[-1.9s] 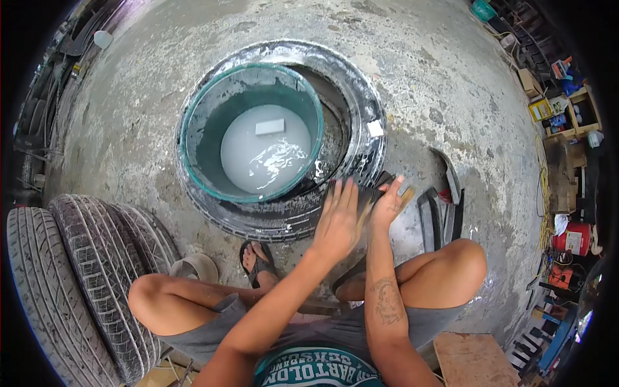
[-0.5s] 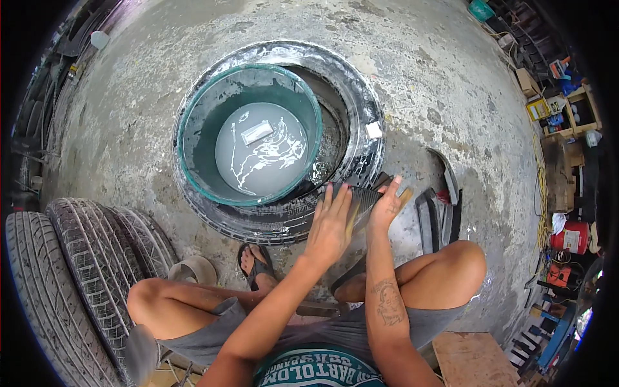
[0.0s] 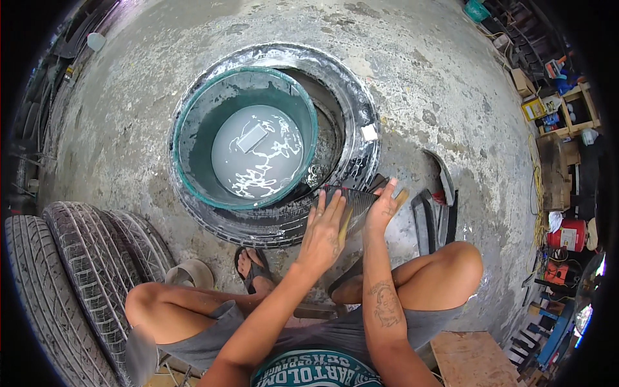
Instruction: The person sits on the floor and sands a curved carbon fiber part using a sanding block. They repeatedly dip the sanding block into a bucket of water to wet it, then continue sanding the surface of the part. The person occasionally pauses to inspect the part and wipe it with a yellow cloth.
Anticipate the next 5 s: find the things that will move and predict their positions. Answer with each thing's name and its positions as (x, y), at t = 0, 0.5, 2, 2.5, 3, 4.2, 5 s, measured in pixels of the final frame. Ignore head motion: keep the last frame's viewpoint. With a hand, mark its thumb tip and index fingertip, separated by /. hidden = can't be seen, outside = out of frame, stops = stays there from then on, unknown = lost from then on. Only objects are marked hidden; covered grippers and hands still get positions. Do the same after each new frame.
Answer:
curved carbon fiber part: (350, 208) (343, 211) (347, 211) (351, 205) (350, 207) (358, 199) (356, 239)
black sandpaper with yellow backing: (343, 223) (321, 216) (333, 243) (348, 209) (345, 238) (294, 282) (354, 252)
left hand: (343, 222)/(341, 198) (318, 207)/(320, 184) (346, 237)/(331, 209) (354, 218)/(338, 192) (353, 231)/(332, 205) (304, 278)/(291, 249) (346, 245)/(355, 216)
right hand: (394, 177)/(375, 196) (396, 176)/(376, 197) (396, 177)/(378, 196) (394, 178)/(376, 197) (396, 177)/(381, 196) (405, 168)/(386, 182) (386, 221)/(371, 222)

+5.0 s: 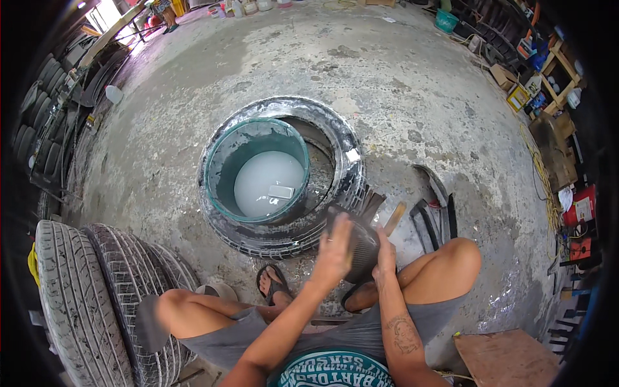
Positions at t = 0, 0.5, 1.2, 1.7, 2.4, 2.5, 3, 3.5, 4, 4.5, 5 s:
curved carbon fiber part: (358, 247) (359, 244) (337, 213) (338, 219) (329, 221) (332, 221) (327, 216) (329, 219) (330, 221) (330, 221) (317, 226)
black sandpaper with yellow backing: (348, 246) (345, 218) (211, 177) (260, 183) (258, 182) (258, 182) (255, 181) hidden hidden hidden (254, 170)
left hand: (346, 248)/(348, 220) (345, 219)/(337, 199) (224, 179)/(219, 174) (258, 178)/(253, 171) (279, 143)/(281, 158) (310, 148)/(315, 167) (312, 242)/(304, 219) (275, 185)/(271, 179) (279, 194)/(276, 190) (279, 181)/(278, 179) (245, 170)/(244, 168)
right hand: (380, 226)/(370, 231) (385, 231)/(375, 235) (340, 174)/(353, 194) (356, 179)/(354, 193) (337, 181)/(341, 192) (333, 185)/(341, 190) (348, 175)/(347, 180) (345, 178)/(341, 189) (339, 181)/(337, 189) (331, 178)/(330, 189) (326, 172)/(327, 186)

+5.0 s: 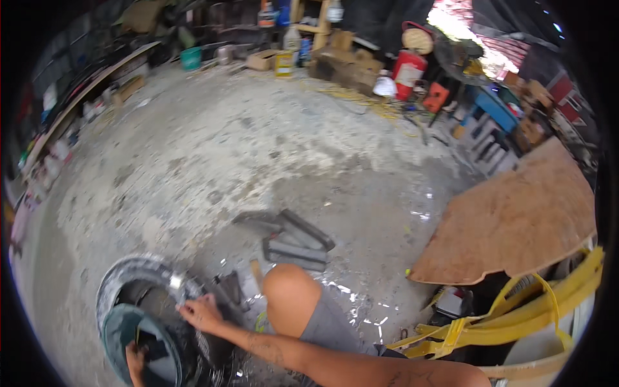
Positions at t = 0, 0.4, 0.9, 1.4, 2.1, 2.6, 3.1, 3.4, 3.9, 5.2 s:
curved carbon fiber part: (213, 348) (209, 334) (217, 337) stops
black sandpaper with yellow backing: (147, 342) (129, 350) (140, 336) hidden hidden hidden hidden hidden hidden hidden
gray-green sandpaper with yellow 3M backing: hidden hidden hidden hidden hidden (160, 349) (138, 347) (129, 332) (173, 323) (181, 345)
left hand: (143, 347)/(142, 345) (141, 353)/(145, 361) (134, 344)/(139, 345) (172, 349)/(176, 349) (148, 344)/(156, 339) (148, 352)/(148, 354) (135, 353)/(135, 356) (134, 348)/(136, 353) (152, 347)/(154, 342) (170, 355)/(174, 345)
right hand: (178, 308)/(190, 313) (187, 296)/(193, 294) (164, 327)/(167, 313) (192, 311)/(196, 301) (186, 310)/(191, 301) (186, 316)/(188, 308) (182, 321)/(185, 311) (154, 307)/(167, 325) (168, 292)/(156, 316) (168, 337)/(166, 339)

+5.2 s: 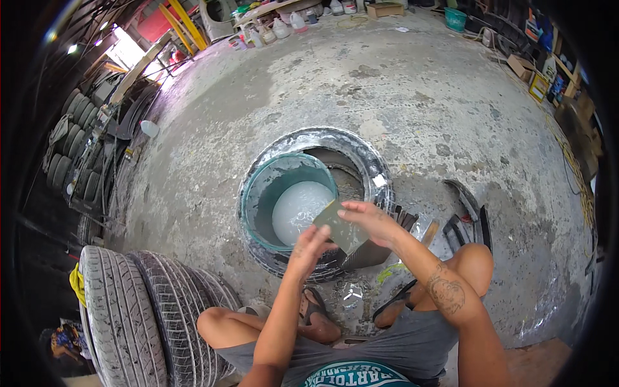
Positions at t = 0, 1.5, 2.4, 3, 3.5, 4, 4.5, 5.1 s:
curved carbon fiber part: (366, 252) (370, 239) (371, 240) (374, 241) (367, 246) (378, 247) stops
gray-green sandpaper with yellow 3M backing: (341, 226) (301, 188) (353, 264) (368, 261) (389, 232) (376, 264) (387, 251) (386, 255)
left hand: (324, 225)/(332, 222) (306, 195)/(310, 186) (353, 262)/(349, 246) (369, 270)/(360, 243) (385, 244)/(377, 219) (378, 268)/(369, 243) (385, 261)/(377, 234) (386, 264)/(375, 239)
right hand: (340, 212)/(333, 211) (336, 269)/(337, 250) (382, 218)/(390, 218) (396, 216)/(391, 217) (399, 220)/(386, 222) (406, 220)/(396, 224) stops

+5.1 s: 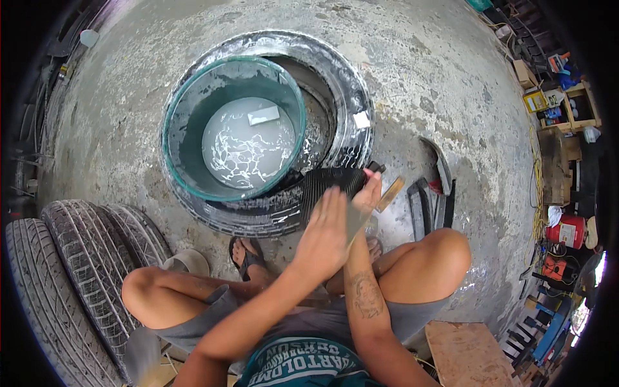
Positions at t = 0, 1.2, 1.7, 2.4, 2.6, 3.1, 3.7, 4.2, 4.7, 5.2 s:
curved carbon fiber part: (331, 191) (320, 187) (312, 194) (328, 186) (329, 188) (311, 189) (310, 189) (321, 188) stops
gray-green sandpaper with yellow 3M backing: (351, 221) (344, 194) (352, 189) (347, 199) (343, 208) (346, 177) (351, 177) (353, 196) (360, 196) (339, 215)
left hand: (350, 231)/(339, 197) (339, 206)/(338, 181) (350, 198)/(346, 174) (348, 204)/(334, 181) (348, 222)/(333, 197) (353, 192)/(334, 170) (356, 187)/(339, 165) (355, 213)/(343, 181) (368, 206)/(350, 182) (348, 231)/(327, 199)
right hand: (376, 176)/(363, 173) (374, 174)/(356, 171) (367, 175)/(349, 173) (372, 174)/(355, 171) stops

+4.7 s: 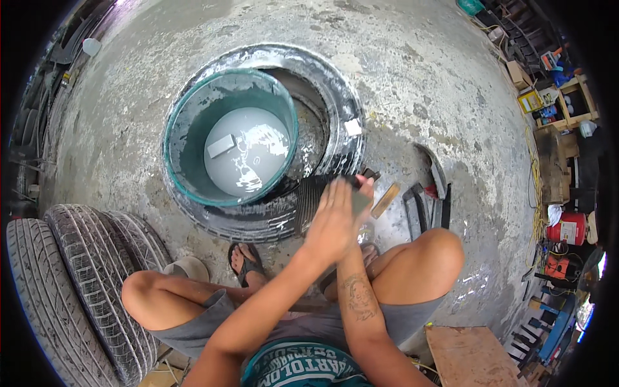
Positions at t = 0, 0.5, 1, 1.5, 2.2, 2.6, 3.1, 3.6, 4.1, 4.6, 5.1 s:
gray-green sandpaper with yellow 3M backing: (354, 200) (334, 219) (321, 180) (331, 220) (332, 193) (337, 183) (338, 184) (348, 201) (343, 202) (344, 201) (345, 190)
left hand: (362, 210)/(344, 187) (344, 235)/(322, 204) (329, 187)/(308, 176) (342, 230)/(321, 203) (340, 202)/(322, 182) (346, 193)/(330, 179) (345, 192)/(330, 178) (355, 213)/(337, 187) (351, 211)/(332, 190) (354, 213)/(336, 194) (355, 204)/(337, 184)
right hand: (369, 184)/(353, 181) (367, 180)/(351, 179) (347, 169)/(348, 174) (358, 172)/(360, 176) (354, 171)/(356, 174) (355, 172)/(356, 174) (354, 169)/(354, 174) (366, 179)/(359, 182) (363, 174)/(354, 180) (368, 175)/(357, 180) (362, 179)/(354, 178)

